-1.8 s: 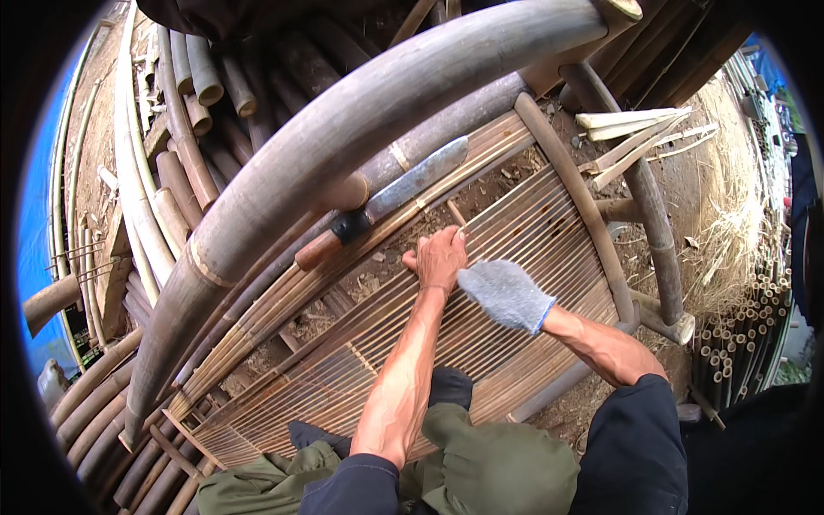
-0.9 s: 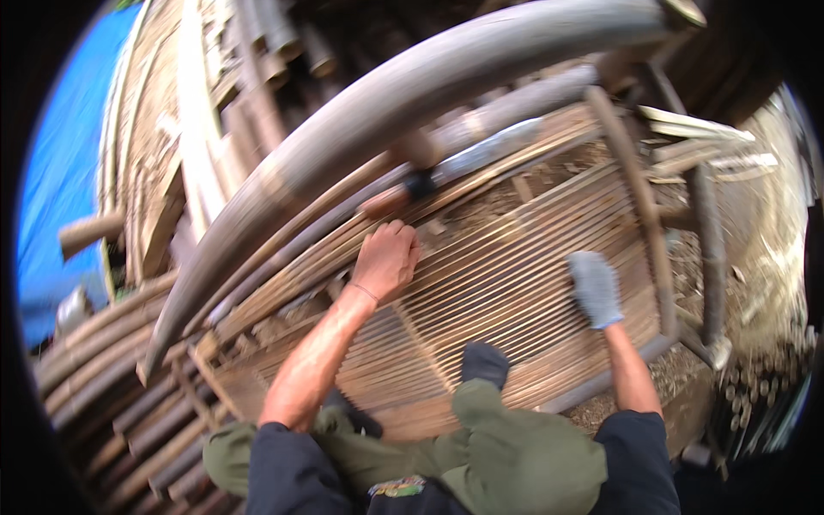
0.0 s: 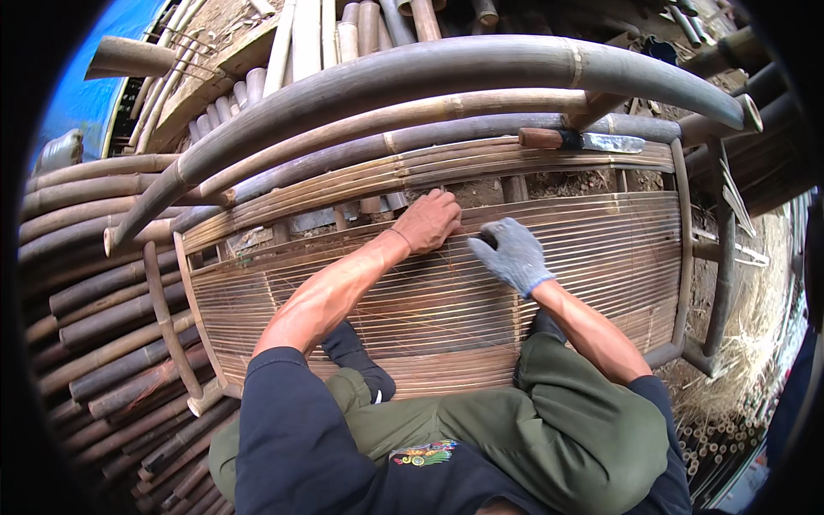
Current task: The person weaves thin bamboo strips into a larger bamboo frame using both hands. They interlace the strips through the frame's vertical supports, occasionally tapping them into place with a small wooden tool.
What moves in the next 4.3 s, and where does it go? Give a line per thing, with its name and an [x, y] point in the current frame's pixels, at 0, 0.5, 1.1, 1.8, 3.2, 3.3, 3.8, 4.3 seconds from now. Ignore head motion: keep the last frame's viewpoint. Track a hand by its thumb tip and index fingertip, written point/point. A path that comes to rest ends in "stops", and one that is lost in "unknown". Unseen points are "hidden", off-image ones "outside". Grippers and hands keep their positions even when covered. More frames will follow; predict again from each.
thin copper wire: [466, 239] [518, 234] [449, 210] [483, 264] [446, 240] [472, 246] [522, 227] [397, 229]
left hand: [458, 224]/[454, 221] [479, 217]/[485, 214] [432, 222]/[426, 225] [442, 216]/[438, 216] [450, 226]/[448, 226] [447, 225]/[445, 225] [431, 258]/[435, 251] [371, 230]/[367, 223]
right hand: [481, 243]/[490, 239] [549, 226]/[547, 237] [458, 210]/[461, 213] [525, 324]/[536, 328] [465, 269]/[466, 264] [488, 278]/[488, 273] [607, 199]/[615, 202] [425, 232]/[431, 234]

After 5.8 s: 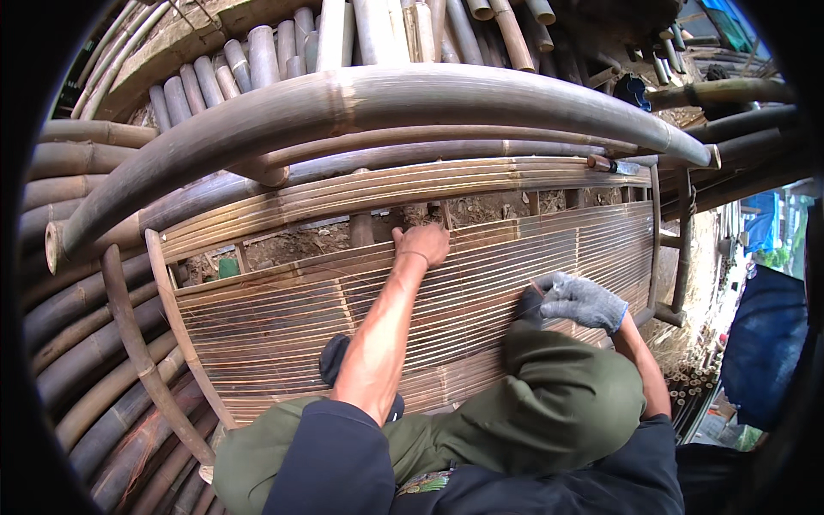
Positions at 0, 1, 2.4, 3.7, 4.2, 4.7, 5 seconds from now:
thin copper wire: [530, 283] [470, 254] [377, 305] [276, 270] [328, 221] [334, 329] [246, 333]
left hand: [446, 231]/[437, 239] [434, 241]/[433, 227] [259, 293]/[255, 272] [201, 305]/[204, 291] [198, 263]/[206, 265] [343, 403]/[350, 396] [336, 424]/[337, 410]
right hand: [549, 310]/[549, 308] [499, 281]/[499, 280] [495, 332]/[491, 332] [469, 213]/[475, 216] [528, 139]/[531, 137] [551, 224]/[560, 206] [250, 308]/[269, 317]

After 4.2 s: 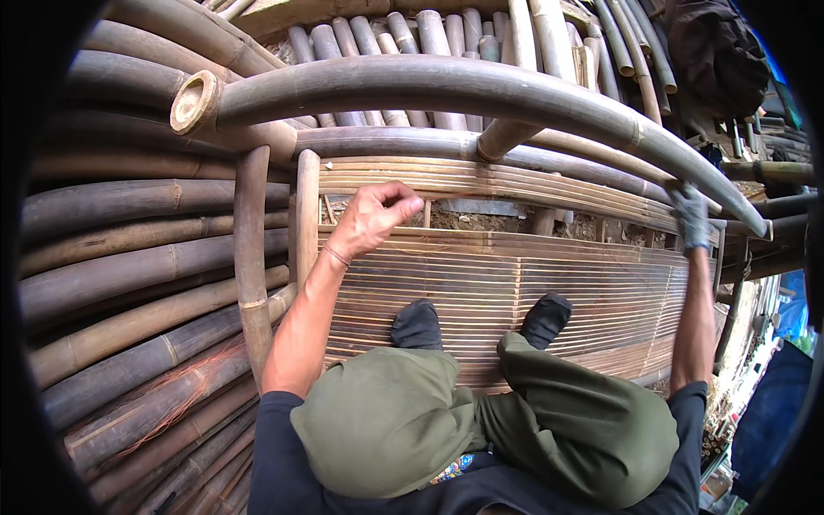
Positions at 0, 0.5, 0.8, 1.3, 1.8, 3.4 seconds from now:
thin copper wire: [541, 206] [504, 304] [455, 283] [430, 224] [423, 223] [469, 263]
left hand: [418, 199]/[416, 205] [546, 362]/[546, 358] [562, 373]/[561, 361] [392, 213]/[399, 208] [418, 227]/[413, 229] [331, 350]/[335, 357]
right hand: [670, 189]/[669, 188] [672, 256]/[677, 245] [447, 262]/[458, 277] [614, 196]/[613, 198] [438, 238]/[440, 237] [662, 391]/[668, 370]

